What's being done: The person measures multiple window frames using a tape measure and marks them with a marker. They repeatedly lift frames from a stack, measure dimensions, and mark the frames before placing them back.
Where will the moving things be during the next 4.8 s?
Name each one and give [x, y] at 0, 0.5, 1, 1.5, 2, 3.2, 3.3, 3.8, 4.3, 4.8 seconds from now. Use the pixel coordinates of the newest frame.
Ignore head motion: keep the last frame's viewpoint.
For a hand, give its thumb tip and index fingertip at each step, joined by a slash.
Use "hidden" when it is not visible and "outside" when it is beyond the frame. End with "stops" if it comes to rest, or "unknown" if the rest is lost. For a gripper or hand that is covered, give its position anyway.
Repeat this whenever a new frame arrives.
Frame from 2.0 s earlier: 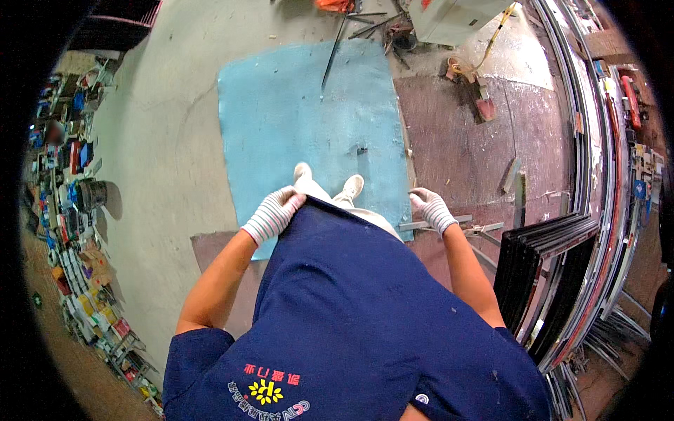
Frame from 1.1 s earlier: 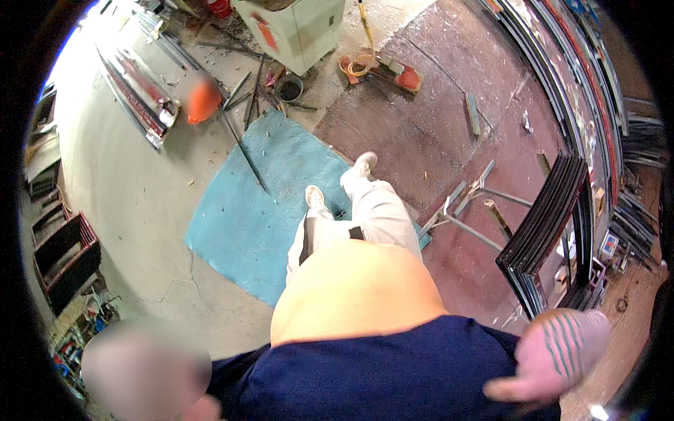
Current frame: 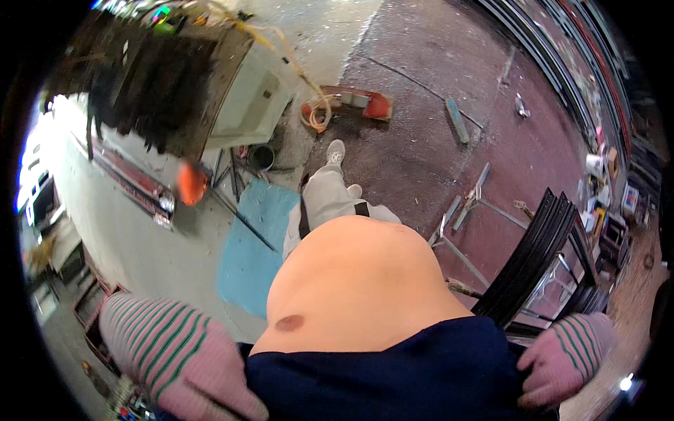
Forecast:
black window frame with red tape: [563, 272] [563, 272] [563, 272] [563, 272] [563, 272] [562, 291] [561, 286] [556, 278] [597, 258] [628, 201]
left hand: [216, 413]/[230, 400] [319, 149]/[310, 152] [395, 58]/[381, 62] [492, 24]/[484, 21] [578, 92]/[576, 91] [563, 320]/[557, 318] [560, 328]/[552, 324] [559, 337]/[556, 336] [613, 340]/[605, 345] unknown
right hand: [536, 400]/[515, 393] [440, 225]/[434, 227] [521, 115]/[516, 117] [567, 128]/[562, 129] [590, 177]/[586, 179] [575, 246]/[577, 254] [571, 239]/[577, 239] [573, 232]/[560, 204] [572, 170]/[555, 176] [561, 104]/[543, 120]

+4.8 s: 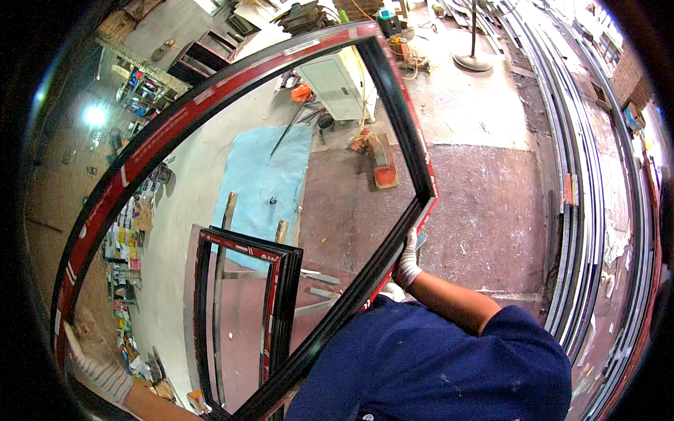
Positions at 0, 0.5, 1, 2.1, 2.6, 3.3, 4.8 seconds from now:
black window frame with red tape: [242, 221] [278, 109] [304, 76] [317, 92] stops
left hand: [72, 330]/[67, 316] [114, 104]/[126, 93] [209, 32]/[213, 30] [276, 57]/[278, 59] [277, 58]/[280, 61] [238, 123]/[255, 130] [235, 119]/[251, 128]
right hand: [416, 228]/[392, 231] [447, 183]/[429, 183] [429, 135]/[417, 143] [380, 114]/[385, 134] [379, 110]/[387, 133] [379, 108]/[384, 129] [375, 102]/[380, 127]

